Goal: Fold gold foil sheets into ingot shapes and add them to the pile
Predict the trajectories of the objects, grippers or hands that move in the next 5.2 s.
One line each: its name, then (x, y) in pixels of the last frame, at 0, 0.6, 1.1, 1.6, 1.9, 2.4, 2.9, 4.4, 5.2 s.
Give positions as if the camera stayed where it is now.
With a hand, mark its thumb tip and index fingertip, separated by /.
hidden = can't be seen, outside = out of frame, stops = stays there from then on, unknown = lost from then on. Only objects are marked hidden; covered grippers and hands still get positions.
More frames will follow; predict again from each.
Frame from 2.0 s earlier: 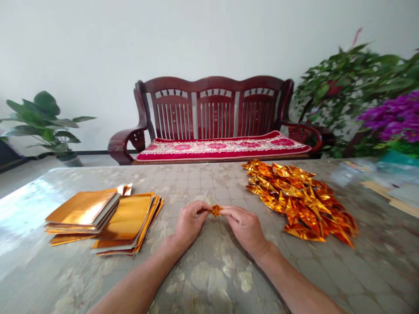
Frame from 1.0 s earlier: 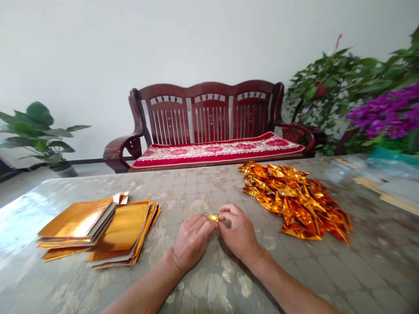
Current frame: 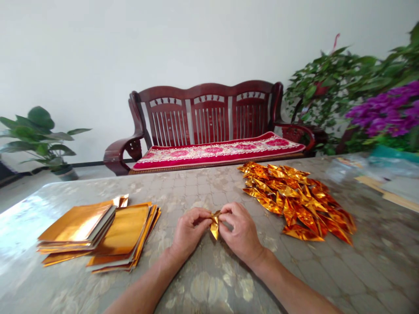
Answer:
right hand: (221, 219)/(217, 223) (219, 218)/(216, 222) (218, 216)/(217, 222) (218, 215)/(216, 220) (219, 215)/(217, 221) (233, 219)/(221, 213) (221, 223)/(213, 224) (222, 222)/(220, 227) (221, 222)/(217, 226)

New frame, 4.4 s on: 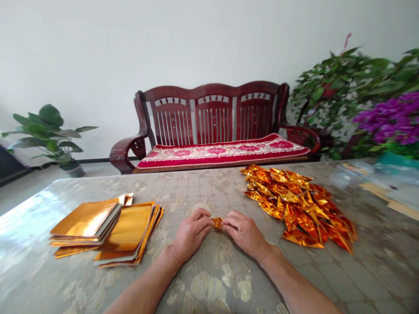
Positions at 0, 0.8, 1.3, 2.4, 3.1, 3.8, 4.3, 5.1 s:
left hand: (211, 224)/(216, 226) (217, 225)/(215, 229) (215, 226)/(215, 231) (214, 225)/(214, 231) (210, 224)/(213, 230) (203, 214)/(210, 213) (210, 226)/(215, 229) (213, 226)/(216, 229)

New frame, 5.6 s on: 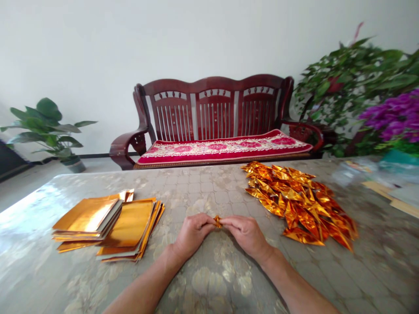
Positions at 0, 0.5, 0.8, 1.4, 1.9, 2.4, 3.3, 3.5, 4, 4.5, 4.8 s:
left hand: (214, 225)/(218, 226) (214, 225)/(218, 228) (213, 226)/(216, 230) (212, 226)/(214, 231) (211, 227)/(212, 232) (210, 221)/(216, 222) (209, 218)/(213, 220) (209, 216)/(212, 222) (213, 219)/(215, 217) (214, 220)/(212, 211) (213, 215)/(214, 217)
right hand: (225, 225)/(216, 223) (224, 226)/(215, 223) (222, 227)/(213, 224) (222, 224)/(213, 225) (221, 225)/(213, 228) (228, 222)/(220, 222) (230, 218)/(222, 219) (228, 219)/(221, 219) (226, 219)/(221, 221) (226, 221)/(222, 213) (223, 219)/(219, 219)

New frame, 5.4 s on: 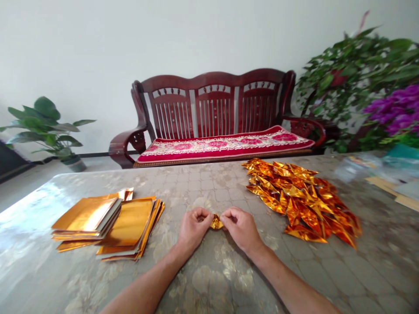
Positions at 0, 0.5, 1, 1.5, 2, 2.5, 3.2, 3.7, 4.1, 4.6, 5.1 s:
folded gold foil ingot: (216, 222) (213, 213) (219, 211) (218, 216) (217, 219) (217, 222) (216, 220) (217, 215) (215, 214) (232, 197) (284, 181)
left hand: (213, 214)/(212, 220) (209, 207)/(209, 206) (204, 209)/(207, 202) (209, 219)/(217, 219) (213, 221)/(217, 223) (213, 224)/(217, 228) (212, 223)/(215, 228) (204, 215)/(210, 218) (203, 216)/(206, 216) (199, 211)/(201, 203) (202, 213)/(208, 209)
right hand: (223, 216)/(222, 223) (231, 217)/(219, 211) (232, 212)/(225, 213) (230, 216)/(222, 217) (226, 220)/(219, 222) (223, 224)/(216, 226) (224, 223)/(216, 226) (230, 216)/(223, 219) (231, 215)/(223, 218) (248, 204)/(239, 204) (298, 190)/(290, 186)

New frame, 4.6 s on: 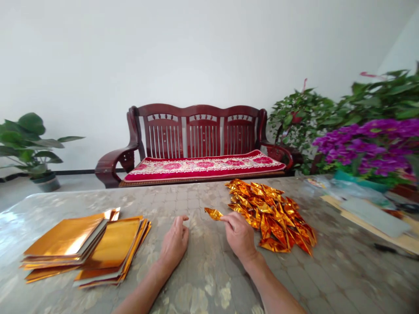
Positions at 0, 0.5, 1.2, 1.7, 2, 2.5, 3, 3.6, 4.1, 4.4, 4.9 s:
folded gold foil ingot: (214, 214) (256, 199) (283, 204) (279, 201) hidden hidden hidden hidden hidden hidden hidden
left hand: (185, 229)/(188, 221) (188, 231)/(193, 227) (190, 231)/(194, 235) (190, 231)/(194, 235) (190, 231)/(194, 235) (192, 229)/(195, 230) (130, 245)/(123, 237) (117, 247)/(115, 247) (112, 246)/(113, 251) (115, 247)/(112, 253) (115, 249)/(114, 256)
right hand: (228, 220)/(221, 220) (265, 206)/(261, 203) (293, 212)/(287, 208) (287, 210)/(282, 204) (289, 210)/(281, 202) (213, 239)/(206, 241) (213, 241)/(206, 247) (215, 239)/(207, 244) (218, 237)/(209, 242) stops

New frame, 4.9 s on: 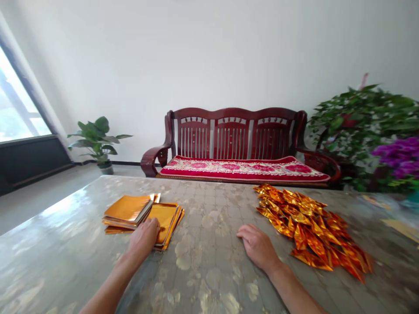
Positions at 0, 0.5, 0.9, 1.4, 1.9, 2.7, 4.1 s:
gold foil sheet with white back: (161, 219) (161, 217) (164, 214) (221, 225) (240, 219) (229, 225) (229, 225)
left hand: (157, 225)/(156, 231) (163, 228)/(161, 225) (166, 222)/(165, 227) (216, 246)/(222, 247) (219, 240)/(227, 228) (221, 241)/(222, 247) (216, 242)/(214, 245)
right hand: (246, 236)/(236, 238) (246, 235)/(236, 237) (245, 235)/(236, 238) (239, 228)/(235, 220) (257, 221)/(250, 218) (238, 244)/(238, 245) (243, 241)/(247, 248)

